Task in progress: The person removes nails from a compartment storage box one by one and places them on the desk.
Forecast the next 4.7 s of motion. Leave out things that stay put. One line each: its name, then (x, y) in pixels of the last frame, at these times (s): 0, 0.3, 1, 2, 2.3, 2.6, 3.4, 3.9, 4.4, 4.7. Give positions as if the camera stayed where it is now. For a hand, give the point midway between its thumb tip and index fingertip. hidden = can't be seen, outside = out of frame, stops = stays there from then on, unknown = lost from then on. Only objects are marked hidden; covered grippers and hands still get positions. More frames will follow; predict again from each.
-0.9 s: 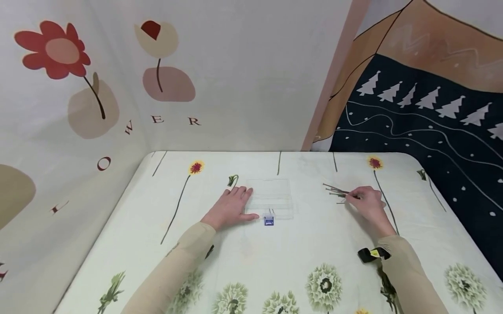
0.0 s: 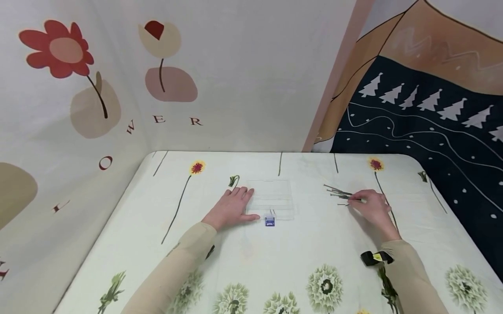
right hand: (344, 200) (330, 197) (294, 202) (269, 217) (269, 221) stops

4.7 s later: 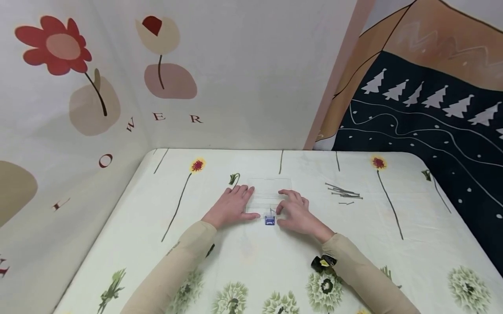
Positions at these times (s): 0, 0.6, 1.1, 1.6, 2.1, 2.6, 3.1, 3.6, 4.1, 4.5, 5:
small thin nail: (274, 211) (274, 212) (274, 212) (274, 212) (274, 213) (274, 213) (276, 208) (294, 199) (309, 198) (324, 193) (342, 193)
right hand: (271, 220) (269, 219) (269, 220) (269, 218) (269, 219) (268, 215) (271, 208) (287, 200) (304, 198) (319, 193) (338, 191)

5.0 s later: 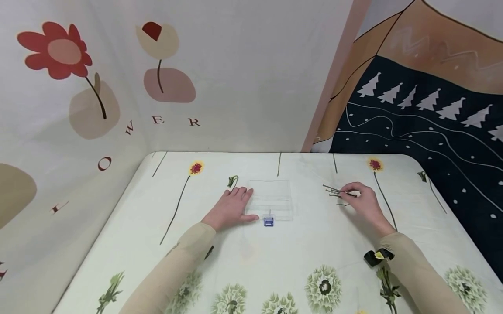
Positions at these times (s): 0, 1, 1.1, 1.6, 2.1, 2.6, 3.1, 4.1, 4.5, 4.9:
right hand: (336, 192) (339, 199) (339, 197) (325, 197) (298, 204) (280, 209) (267, 218) stops

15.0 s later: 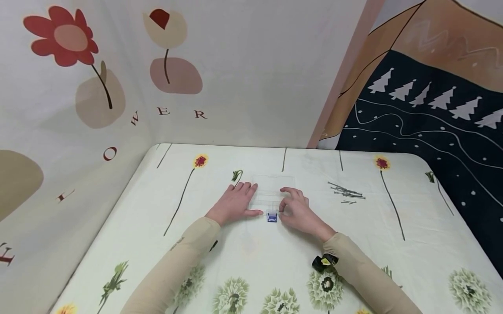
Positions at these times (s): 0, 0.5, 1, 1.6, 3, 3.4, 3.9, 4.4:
small thin nail: (279, 212) (278, 211) (277, 210) (277, 210) (280, 209) (279, 208) (280, 204) (289, 200)
right hand: (274, 216) (272, 214) (271, 212) (271, 211) (273, 210) (272, 211) (275, 206) (283, 201)

